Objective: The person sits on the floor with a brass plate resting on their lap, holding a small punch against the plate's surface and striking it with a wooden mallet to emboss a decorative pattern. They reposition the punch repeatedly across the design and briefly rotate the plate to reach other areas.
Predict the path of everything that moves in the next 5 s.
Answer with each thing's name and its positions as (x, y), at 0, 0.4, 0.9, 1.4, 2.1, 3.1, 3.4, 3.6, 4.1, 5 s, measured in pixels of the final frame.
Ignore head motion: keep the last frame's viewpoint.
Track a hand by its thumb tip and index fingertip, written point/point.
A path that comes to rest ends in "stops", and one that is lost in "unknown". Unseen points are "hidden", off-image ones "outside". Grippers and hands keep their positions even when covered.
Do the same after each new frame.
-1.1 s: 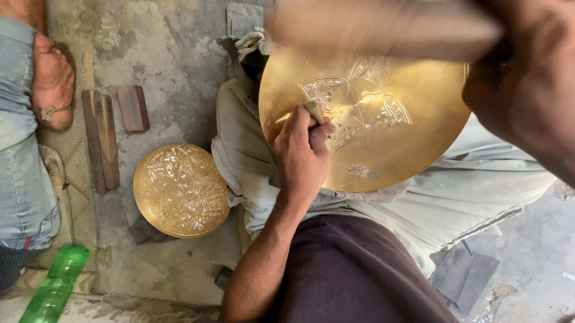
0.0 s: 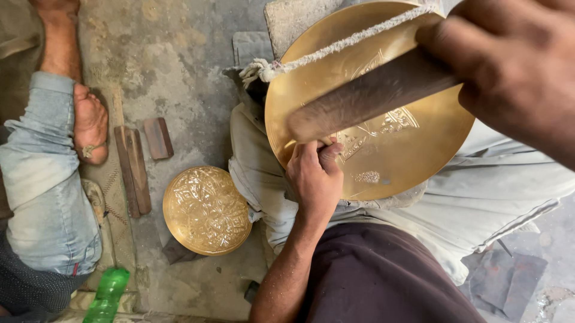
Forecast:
long wooden mallet stick: (422, 72) (421, 47) (432, 80) (473, 100) (557, 200) (503, 88) (459, 116) (562, 68) (573, 69) (535, 86)
small metal punch: (329, 144) (325, 140) (328, 144) (328, 150) (333, 118) (397, 114) (400, 111) (398, 109) (395, 111) (388, 115)
left hand: (337, 141)/(330, 143) (337, 142)/(327, 144) (341, 144)/(328, 148) (345, 147)/(331, 153) (346, 129)/(334, 115) (383, 122)/(405, 107) (382, 123)/(403, 103) (381, 123)/(401, 105) (384, 126)/(394, 106) (380, 129)/(389, 109)
right hand: (466, 71)/(418, 30) (447, 77)/(429, 21) (447, 79)/(429, 43) (454, 90)/(441, 75) (521, 216)/(532, 213) (451, 155)/(495, 136) (460, 162)/(496, 148) (470, 148)/(508, 130) (481, 143)/(518, 131) (465, 147)/(484, 142)

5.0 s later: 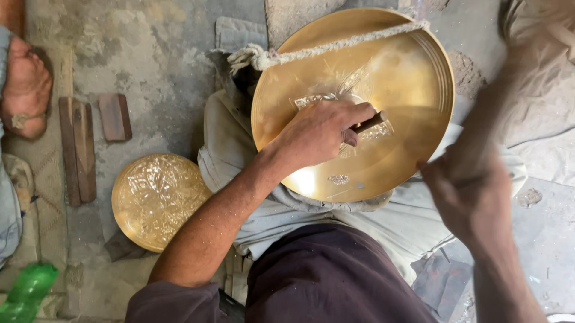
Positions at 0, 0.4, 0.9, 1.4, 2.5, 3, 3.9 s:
long wooden mallet stick: (490, 117) (424, 124) (404, 128) (407, 118) (447, 74) (456, 71) (444, 77)
small metal punch: (365, 125) (364, 125) (353, 127) (349, 126) (314, 117) (315, 121) (316, 127)
left hand: (356, 137)/(367, 119) (350, 136)/(367, 118) (353, 140)/(363, 119) (346, 137)/(348, 121) (329, 120)/(317, 118) (328, 122)/(316, 120) (330, 130)/(319, 131)
right hand: (428, 163)/(443, 161) (425, 169)/(453, 152) (422, 164)/(448, 155) (417, 164)/(449, 150) (457, 73)/(447, 45) (457, 79)/(441, 50) (467, 75)/(455, 49)

